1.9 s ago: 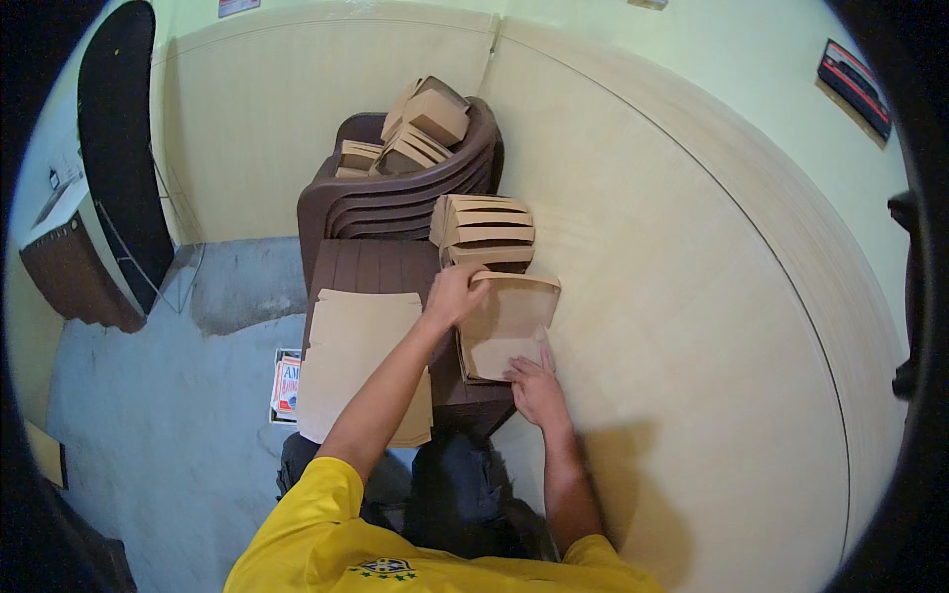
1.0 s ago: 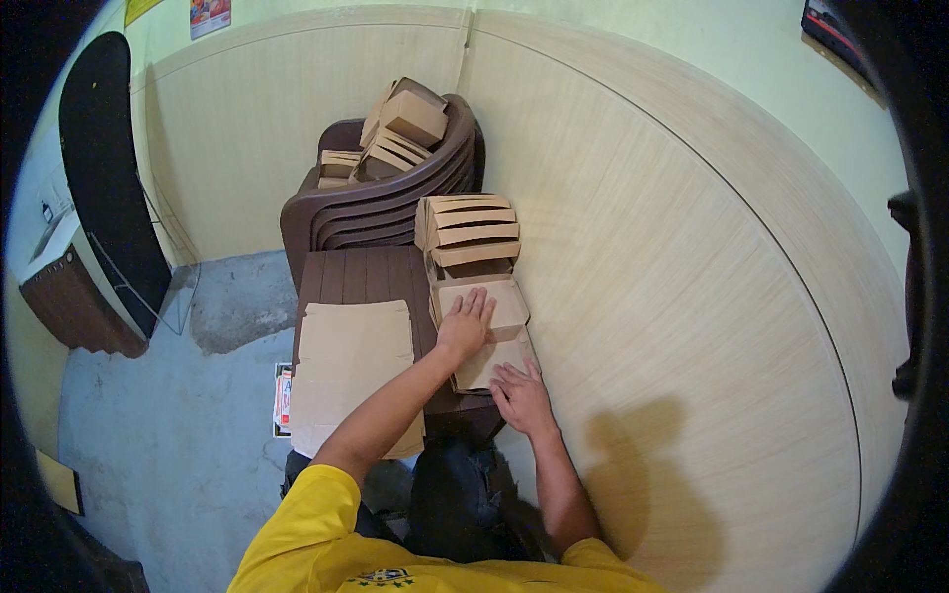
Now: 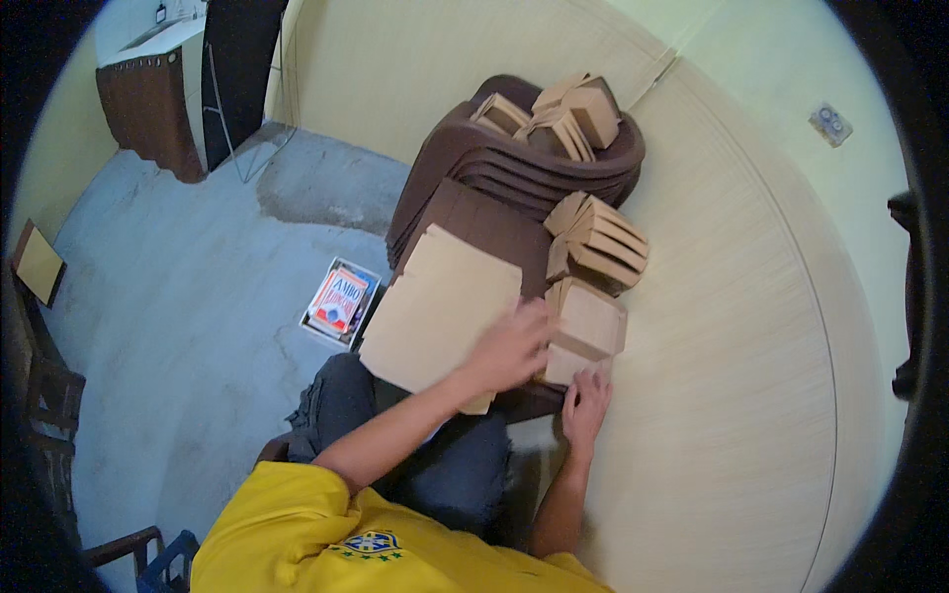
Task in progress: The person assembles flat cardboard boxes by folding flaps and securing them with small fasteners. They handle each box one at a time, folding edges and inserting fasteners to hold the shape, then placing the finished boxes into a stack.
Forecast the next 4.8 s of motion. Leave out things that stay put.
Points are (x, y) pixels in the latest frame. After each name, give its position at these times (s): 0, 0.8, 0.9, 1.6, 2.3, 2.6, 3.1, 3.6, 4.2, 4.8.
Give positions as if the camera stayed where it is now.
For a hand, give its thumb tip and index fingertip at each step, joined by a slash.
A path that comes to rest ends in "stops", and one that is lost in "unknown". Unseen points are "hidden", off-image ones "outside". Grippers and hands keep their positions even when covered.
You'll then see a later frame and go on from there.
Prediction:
die-cut brown cardboard box blank: (445, 316) (463, 303) (464, 303) (464, 286) (464, 285) (464, 285) (439, 294) (447, 307) (429, 299) (437, 305)
left hand: (542, 357)/(550, 318) (413, 362)/(401, 331) (415, 359)/(403, 328) (425, 329)/(419, 324) (423, 312)/(430, 304) (427, 313)/(427, 292) (443, 370)/(438, 364) (454, 330)/(469, 306) (412, 267)/(420, 259) (440, 298)/(449, 279)
right hand: (571, 387)/(577, 376) (471, 382)/(481, 355) (469, 379)/(478, 352) (477, 357)/(478, 345) (445, 347)/(451, 327) (493, 346)/(505, 336) (494, 347)/(527, 339) (524, 331)/(519, 315) (422, 326)/(453, 298) (422, 340)/(465, 313)

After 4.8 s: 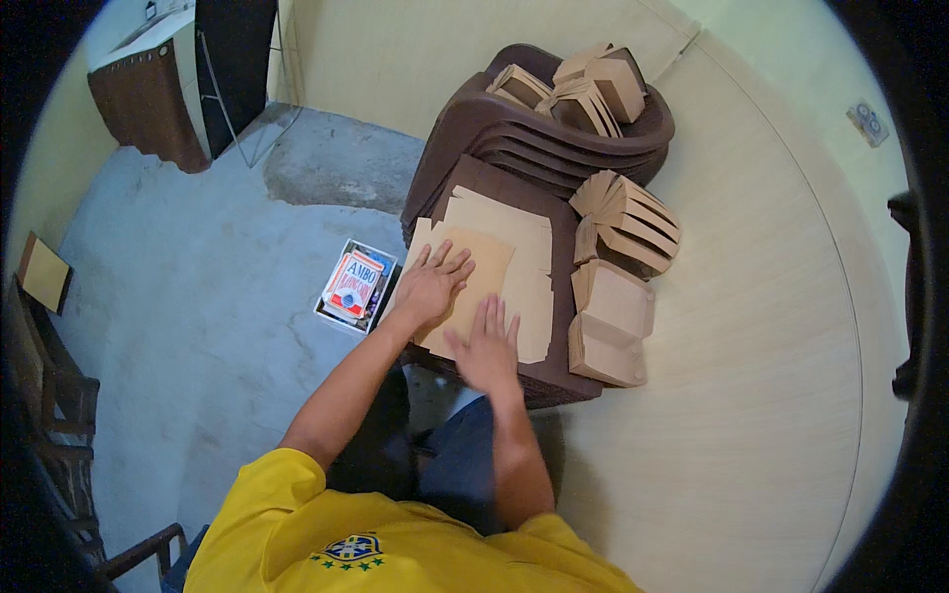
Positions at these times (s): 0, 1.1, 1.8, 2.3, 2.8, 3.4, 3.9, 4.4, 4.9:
die-cut brown cardboard box blank: (458, 291) (483, 294) (480, 277) (478, 265) (458, 287) (454, 281) (478, 290) (481, 279) (473, 256)
left hand: (462, 284)/(471, 264) (421, 325)/(435, 309) (439, 316)/(437, 289) (431, 294)/(423, 275) (452, 318)/(465, 294) (453, 313)/(463, 291) (462, 313)/(434, 256) (521, 370)/(523, 308) (431, 311)/(457, 295)
right hand: (444, 331)/(489, 299) (544, 295)/(549, 291) (531, 331)/(522, 306) (512, 306)/(519, 294) (520, 282)/(539, 267) (499, 284)/(498, 269) (495, 315)/(505, 300) (523, 308)/(532, 291) (508, 333)/(515, 317)

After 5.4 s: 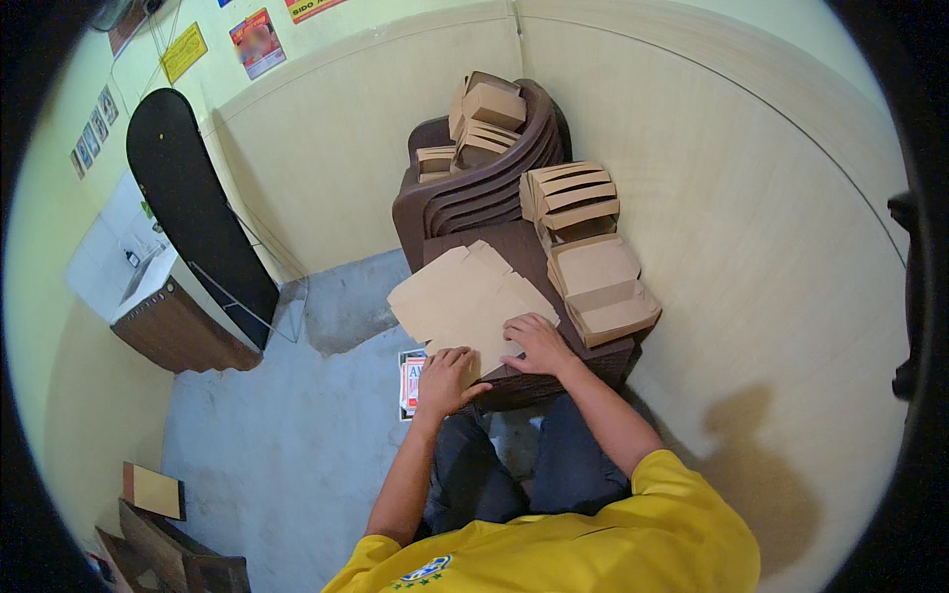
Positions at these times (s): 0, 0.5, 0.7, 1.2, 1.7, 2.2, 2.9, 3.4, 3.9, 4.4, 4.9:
left hand: (488, 389)/(474, 353) (472, 370)/(478, 348) (469, 359)/(476, 345) (474, 357)/(466, 340) (473, 358)/(467, 341) (513, 360)/(507, 345) (510, 356)/(506, 349) (512, 358)/(514, 343) (520, 341)/(489, 306) (500, 335)/(497, 315) (501, 327)/(492, 314)
right hand: (505, 357)/(505, 339) (509, 364)/(508, 356) (507, 349)/(508, 338) (481, 373)/(478, 363) (534, 312)/(533, 294) (539, 342)/(530, 332) (515, 364)/(524, 326) (524, 345)/(540, 313) (518, 306)/(521, 312) (508, 362)/(524, 328) (503, 325)/(520, 292)

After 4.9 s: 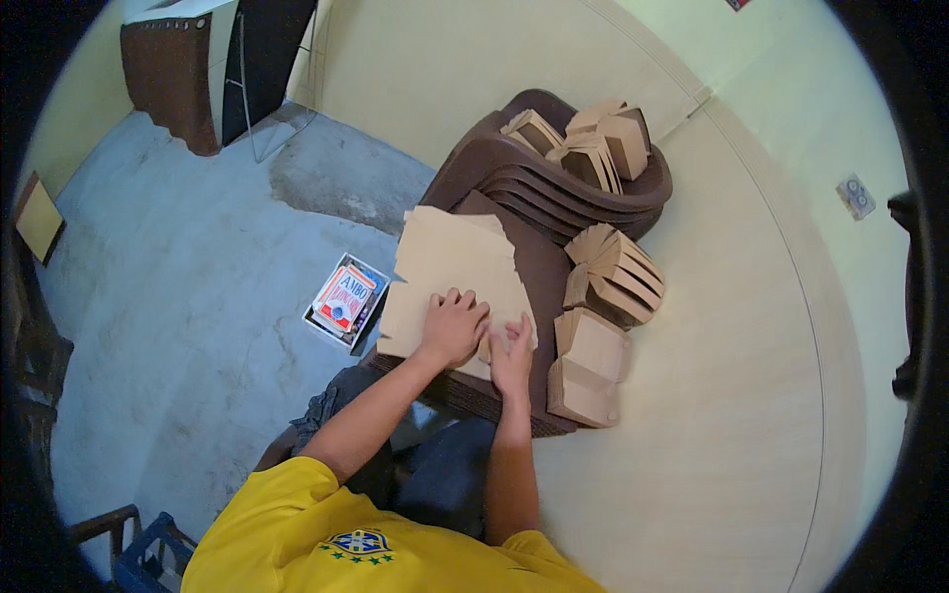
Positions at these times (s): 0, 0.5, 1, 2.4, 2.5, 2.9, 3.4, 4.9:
die-cut brown cardboard box blank: (451, 294) (451, 309) (452, 310) (434, 331) (431, 331) (434, 329) (436, 331) (429, 349)
left hand: (483, 328)/(483, 309) (484, 338)/(483, 288) (479, 340)/(486, 308) (473, 345)/(475, 303) (472, 344)/(475, 301) (472, 347)/(476, 304) (476, 335)/(476, 306) (488, 327)/(476, 282)
right hand: (488, 328)/(520, 311) (509, 315)/(519, 307) (477, 348)/(492, 328) (476, 338)/(488, 322) (472, 339)/(491, 323) (478, 291)/(496, 286) (492, 295)/(517, 288) (501, 311)/(501, 301)

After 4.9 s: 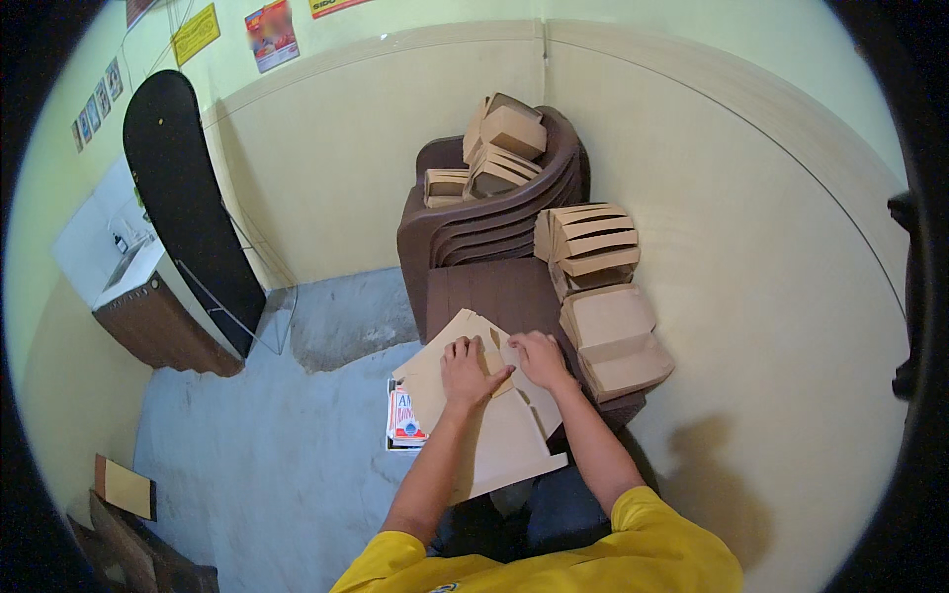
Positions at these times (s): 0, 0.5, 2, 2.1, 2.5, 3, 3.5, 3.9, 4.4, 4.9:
die-cut brown cardboard box blank: (477, 415) (427, 399) (470, 371) (470, 370) (466, 362) (464, 366) (466, 355) (459, 359) (461, 360) (466, 366)
left hand: (509, 368)/(476, 340) (498, 411)/(475, 418) (501, 394)/(493, 382) (502, 395)/(494, 382) (501, 395)/(498, 380) (499, 394)/(499, 376) (502, 380)/(485, 353) (489, 365)/(476, 341) (487, 367)/(476, 348) (492, 366)/(472, 350)
right hand: (515, 346)/(510, 338) (524, 364)/(519, 353) (508, 435)/(529, 382) (509, 435)/(531, 382) (500, 409)/(525, 362) (503, 412)/(514, 371) (508, 357)/(519, 335) (495, 382)/(505, 346) (488, 369)/(494, 347) (512, 331)/(520, 319)

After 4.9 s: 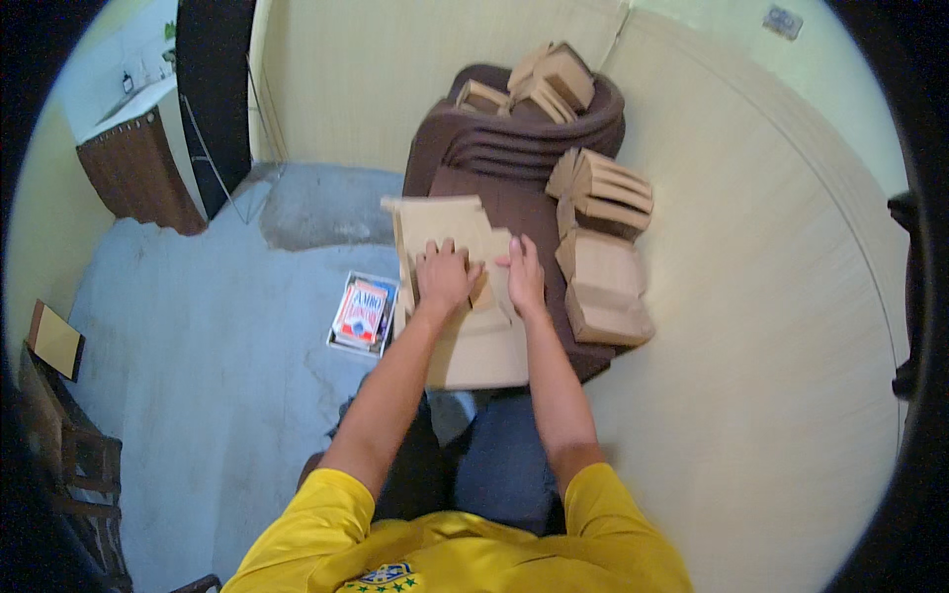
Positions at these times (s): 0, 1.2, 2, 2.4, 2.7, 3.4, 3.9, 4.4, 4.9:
left hand: (476, 274)/(461, 253) (482, 278)/(472, 255) (489, 278)/(471, 243) (490, 280)/(471, 242) (489, 278)/(471, 241) (491, 278)/(470, 243) (474, 264)/(461, 246) (483, 343)/(466, 299) (463, 312)/(445, 306)
right hand: (509, 245)/(516, 241) (481, 254)/(504, 255) (480, 242)/(482, 230) (470, 227)/(480, 219) (473, 200)/(487, 196) (467, 216)/(474, 220) (490, 259)/(507, 231) (498, 283)/(510, 260) (528, 285)/(514, 284)

